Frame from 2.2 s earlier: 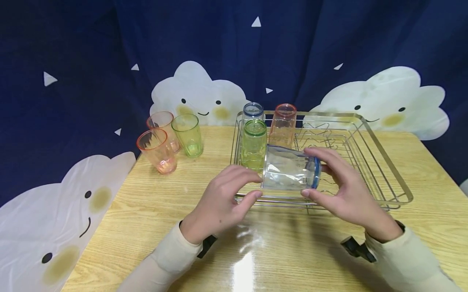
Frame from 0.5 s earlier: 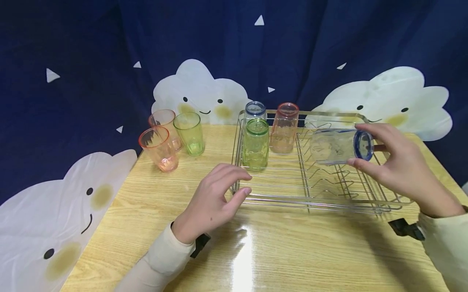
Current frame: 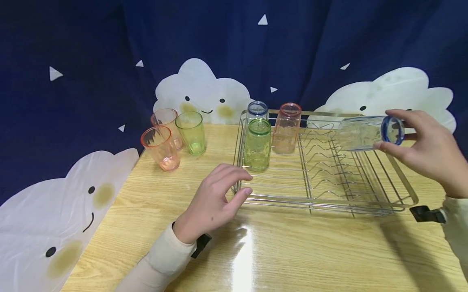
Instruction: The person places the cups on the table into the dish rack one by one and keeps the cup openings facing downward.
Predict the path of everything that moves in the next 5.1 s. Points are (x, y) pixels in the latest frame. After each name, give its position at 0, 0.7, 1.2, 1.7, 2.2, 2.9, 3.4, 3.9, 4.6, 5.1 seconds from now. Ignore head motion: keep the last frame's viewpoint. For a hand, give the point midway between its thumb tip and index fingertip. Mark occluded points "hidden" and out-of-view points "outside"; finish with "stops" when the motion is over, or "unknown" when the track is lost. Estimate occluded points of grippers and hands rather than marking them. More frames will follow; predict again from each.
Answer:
clear blue plastic cup: (369, 133) (370, 134) (370, 134) (359, 137) (351, 139) (347, 140) (347, 139) (348, 139) stops
right hand: (382, 129) (377, 127) (375, 125) (364, 129) (354, 130) (354, 131) (356, 132) (355, 130) (359, 128) (345, 143)

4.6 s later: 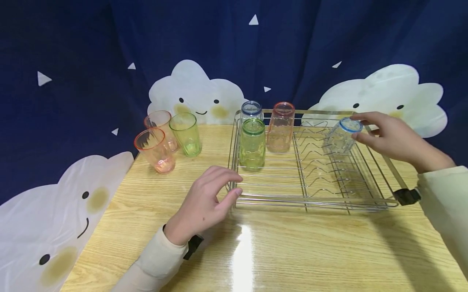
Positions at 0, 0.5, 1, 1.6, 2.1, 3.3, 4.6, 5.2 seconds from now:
left hand: (244, 186) (240, 185) (235, 183) (205, 167) (174, 146) (163, 145) stops
right hand: (351, 126) (337, 140) (319, 164) (322, 169) (324, 171) (326, 175) (324, 178) (322, 182)

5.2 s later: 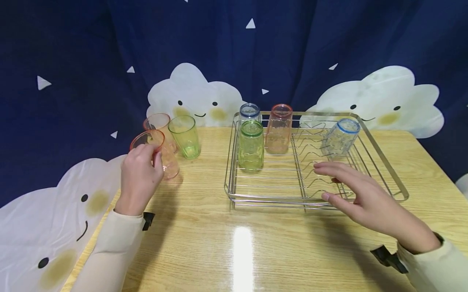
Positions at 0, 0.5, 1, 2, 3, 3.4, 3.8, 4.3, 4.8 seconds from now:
orange plastic cup: (156, 154) (163, 149) (170, 143) (220, 155) (266, 179) (272, 188) (277, 184) (280, 179) (285, 175)
left hand: (160, 150) (165, 148) (169, 149) (211, 171) (253, 204) (261, 215) (257, 206) (247, 197) (243, 191)
right hand: (319, 182) (321, 185) (318, 186) (309, 189) (297, 192) (295, 198) (303, 195) (309, 187) (315, 178)

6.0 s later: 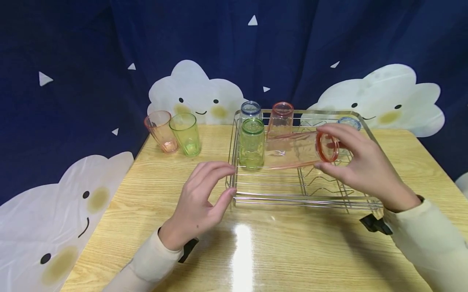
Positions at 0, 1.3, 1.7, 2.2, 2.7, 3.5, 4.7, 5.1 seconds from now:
orange plastic cup: (299, 148) (294, 146) (289, 145) (284, 146) stops
right hand: (319, 148) (298, 136) (293, 134) (286, 134) (285, 134) (284, 132) (287, 129) (303, 135)

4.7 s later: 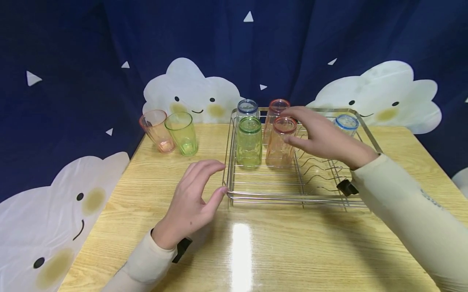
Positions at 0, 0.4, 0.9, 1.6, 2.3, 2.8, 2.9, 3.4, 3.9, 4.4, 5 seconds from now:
left hand: (228, 177) (227, 177) (221, 171) (213, 154) (196, 133) (191, 128) (191, 129) stops
right hand: (284, 128) (300, 134) (315, 153) (318, 166) (317, 170) (314, 173) (312, 174) (310, 175) (310, 178) (304, 179) (302, 180)

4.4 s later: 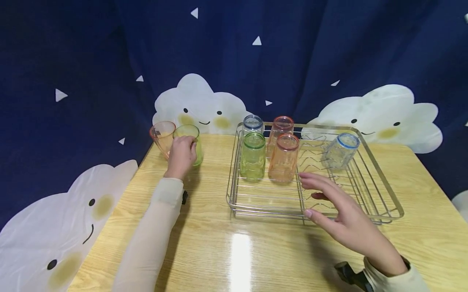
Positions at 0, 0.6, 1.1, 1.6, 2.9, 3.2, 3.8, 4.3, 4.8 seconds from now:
green plastic cup: (189, 145) (190, 145) (191, 146) (192, 144) (201, 134) (216, 141) (250, 161) (274, 173) (278, 177)
left hand: (198, 142) (199, 143) (199, 144) (198, 141) (203, 149) (216, 160) (246, 181) (261, 192) (262, 196)

